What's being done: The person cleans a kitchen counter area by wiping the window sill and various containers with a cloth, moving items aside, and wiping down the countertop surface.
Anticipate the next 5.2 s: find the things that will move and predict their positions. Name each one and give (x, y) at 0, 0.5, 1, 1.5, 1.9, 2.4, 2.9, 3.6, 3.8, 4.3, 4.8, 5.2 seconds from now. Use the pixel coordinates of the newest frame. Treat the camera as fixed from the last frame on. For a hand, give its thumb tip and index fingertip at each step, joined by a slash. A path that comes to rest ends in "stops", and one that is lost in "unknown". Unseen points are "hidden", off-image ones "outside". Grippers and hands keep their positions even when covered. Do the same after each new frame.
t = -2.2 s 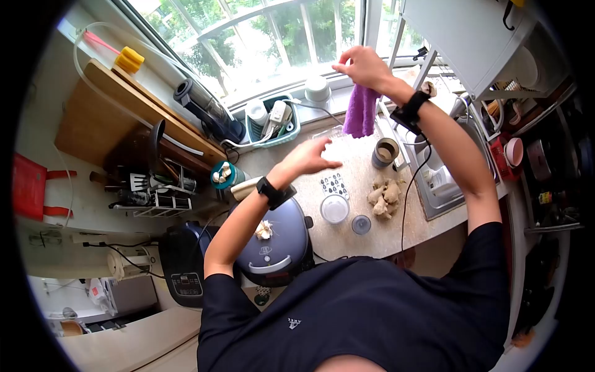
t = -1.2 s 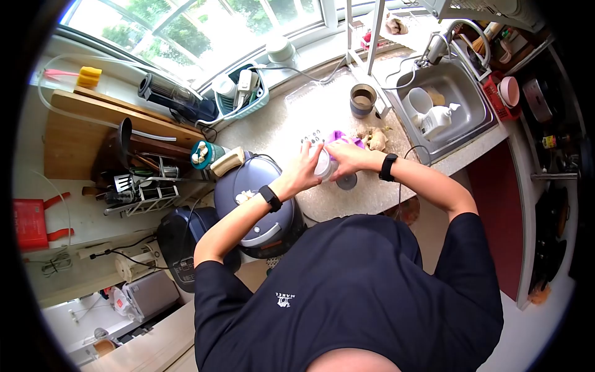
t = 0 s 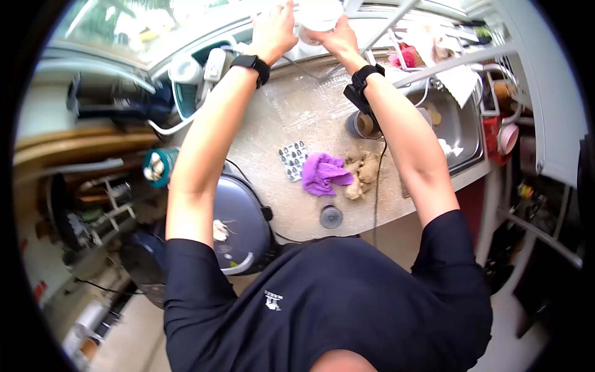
white lidded plastic tub: (319, 17) (306, 16) (301, 17) stops
small jar with grey lid: (331, 216) (331, 216) (331, 216) (333, 216) (335, 216) (334, 204) (315, 94) (313, 80) (323, 64) (381, 15) outside (383, 7)
brown and blue cup: (362, 125) (362, 125) (362, 125) (362, 125) (361, 123) (361, 114) (344, 33) (331, 28) stops
left hand: (295, 31)/outside (283, 38)/(267, 24) (325, 120)/(318, 74) (326, 228)/(343, 212) (331, 223)/(339, 214) (327, 219)/(334, 196) (313, 117)/(311, 81) (311, 100)/(302, 65) (325, 82)/(315, 46) (379, 32)/(371, 6) (388, 5)/outside (370, 19)/(376, 1)
right hand: (307, 33)/(333, 19) (293, 35)/(316, 19) (323, 49)/(347, 20) (366, 154)/(382, 111) (366, 147)/(366, 108) (365, 132)/(361, 94) (347, 41)/(355, 8) (328, 29)/outside (345, 26)/outside (382, 69)/(386, 55) (361, 58)/(364, 48) (354, 55)/(358, 48)

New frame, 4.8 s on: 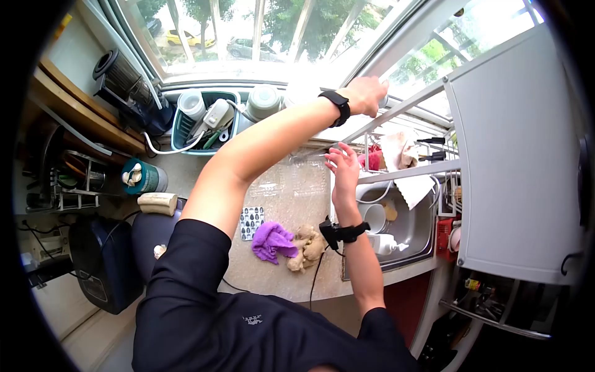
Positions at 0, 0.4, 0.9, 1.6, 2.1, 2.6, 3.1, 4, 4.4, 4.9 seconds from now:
small jar with grey lid: (382, 99) (370, 109) (362, 117) (355, 114) stops
clear plastic clamshell box: (293, 175) (293, 175) (293, 175) (293, 175) (283, 176) (273, 175) (254, 176) (222, 166) (216, 160) (218, 140)
left hand: (372, 111)/(379, 91) (355, 118)/(367, 103) (347, 122)/(362, 111) (334, 139)/(324, 131) (259, 173)/(246, 163) (242, 184)/(235, 185) (236, 196)/(229, 195) (209, 181)/(200, 173) (203, 172)/(197, 168) (201, 169)/(195, 161)
right hand: (333, 153)/(339, 145) (329, 148)/(335, 142) (313, 153)/(319, 145) (346, 200)/(348, 184) (308, 188)/(304, 195) (303, 197)/(303, 198) (265, 203)/(274, 193) (253, 174)/(257, 164) (242, 168)/(246, 159) (245, 155)/(253, 145)

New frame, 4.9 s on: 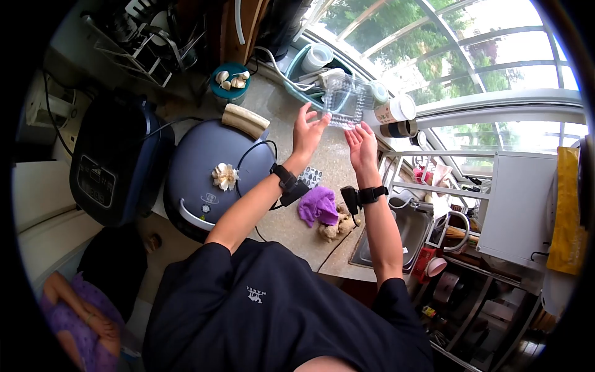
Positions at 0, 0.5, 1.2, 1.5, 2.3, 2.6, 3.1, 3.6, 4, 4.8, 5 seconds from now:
purple cloth: (318, 206) (318, 206) (318, 206) (324, 211) (305, 217) (305, 221) (301, 217) stops
clear plastic clamshell box: (345, 102) (325, 82) stops
large ginger root: (337, 224) (337, 224) (337, 224) (337, 224) (342, 224) (349, 223) (384, 179) (381, 173) (368, 199) (396, 105) (389, 88)
left hand: (327, 116)/(310, 105) (321, 117)/(310, 103) (345, 176)/(346, 167) (326, 211)/(335, 196) (304, 223)/(302, 218) (321, 221)/(318, 208) (380, 186)/(375, 171) (397, 131)/(388, 108) (381, 108)/(390, 87) (395, 94)/(386, 88) (384, 88)/(377, 81)
right hand: (358, 127)/(361, 122) (338, 101)/(346, 102) (408, 186)/(408, 175) (385, 229)/(388, 221) (342, 224)/(359, 224) (347, 224)/(367, 220) (388, 187)/(397, 184) (394, 191)/(388, 180) (385, 211)/(375, 200) (412, 109)/(406, 107) (407, 88)/(404, 88)

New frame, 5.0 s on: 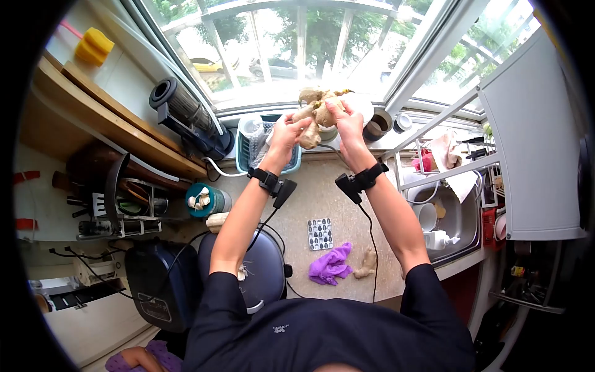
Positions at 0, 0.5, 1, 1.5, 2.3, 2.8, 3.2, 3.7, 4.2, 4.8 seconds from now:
small ginger piece: (365, 264) (365, 264) (365, 264) (365, 264) (365, 264) (365, 264) (365, 264) (365, 264) (376, 271) (386, 216)
left hand: (310, 119)/(304, 114) (309, 102)/(310, 98) (313, 97)/(311, 97) (313, 96)/(309, 95) (363, 124)/(363, 92) (363, 126)/(360, 97) (366, 129)/(362, 90) (376, 259)/(372, 248) (366, 279)/(373, 264) (398, 226)/(392, 210)
right hand: (327, 102)/(331, 99) (341, 128)/(345, 127) (336, 126)/(339, 127) (336, 128)/(339, 132) (363, 137)/(383, 139) (371, 135)/(388, 137) (372, 137)/(381, 136) (454, 280)/(459, 257) (439, 310)/(444, 303) (389, 251)/(391, 239)

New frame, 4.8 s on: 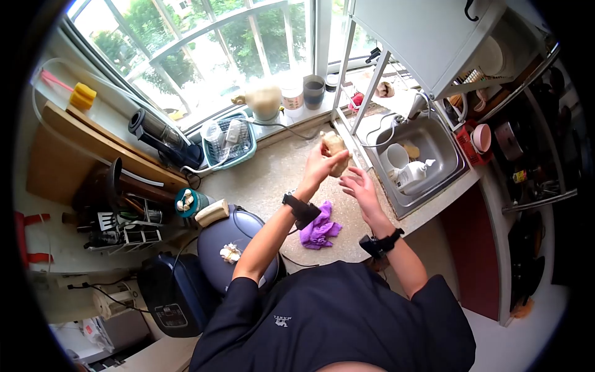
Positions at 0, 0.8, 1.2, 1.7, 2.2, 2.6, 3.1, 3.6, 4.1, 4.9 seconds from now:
purple cloth: (319, 229) (319, 229) (319, 229) (319, 229) (318, 223) (339, 234) (392, 226) (370, 191) (349, 249) (341, 253)
small ginger piece: (336, 153) (261, 91) (262, 93) stops
left hand: (345, 153)/(337, 145) (262, 94)/(253, 91) (263, 101)/(256, 95) (259, 104)/(263, 103) (301, 162)/(309, 169) (370, 229)/(368, 216) (387, 259)/(386, 242) (431, 257)/(434, 245) (369, 293)/(368, 284) (329, 276)/(319, 263)
right hand: (346, 178)/(347, 169) (265, 92)/(263, 95) (262, 93)/(267, 93) (271, 99)/(272, 100) (317, 243)/(315, 219) (341, 251)/(343, 239) (397, 231)/(403, 224) (375, 198)/(378, 192) (354, 257)/(355, 253) (353, 253)/(351, 251)

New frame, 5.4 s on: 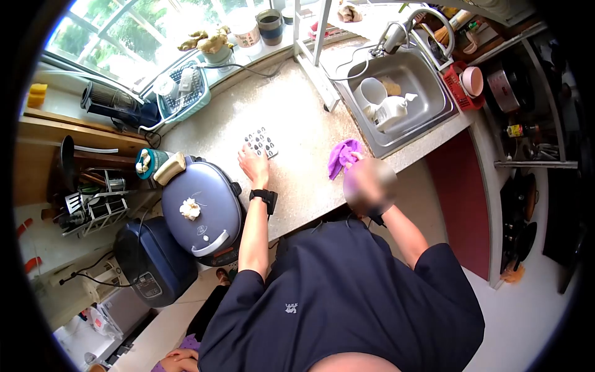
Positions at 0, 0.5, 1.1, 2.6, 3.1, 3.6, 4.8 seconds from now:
purple cloth: (345, 157) (293, 135) (297, 134) (292, 147) (304, 125) (305, 125) (296, 103)
black and white patterned coaster: (261, 144) (261, 145) (257, 142) (280, 71) (288, 71) (290, 71) (285, 65)
left hand: (263, 151)/(248, 144) (259, 158)/(250, 161) (254, 153)/(252, 153) (282, 75)/(279, 77) (285, 79)/(283, 82) (291, 82)/(289, 86) (282, 87)/(280, 90)
right hand: (348, 166)/(351, 154) (300, 153)/(298, 142) (303, 152)/(302, 133) (308, 164)/(291, 155) (318, 145)/(304, 129) (318, 145)/(304, 129) (303, 127)/(297, 106)

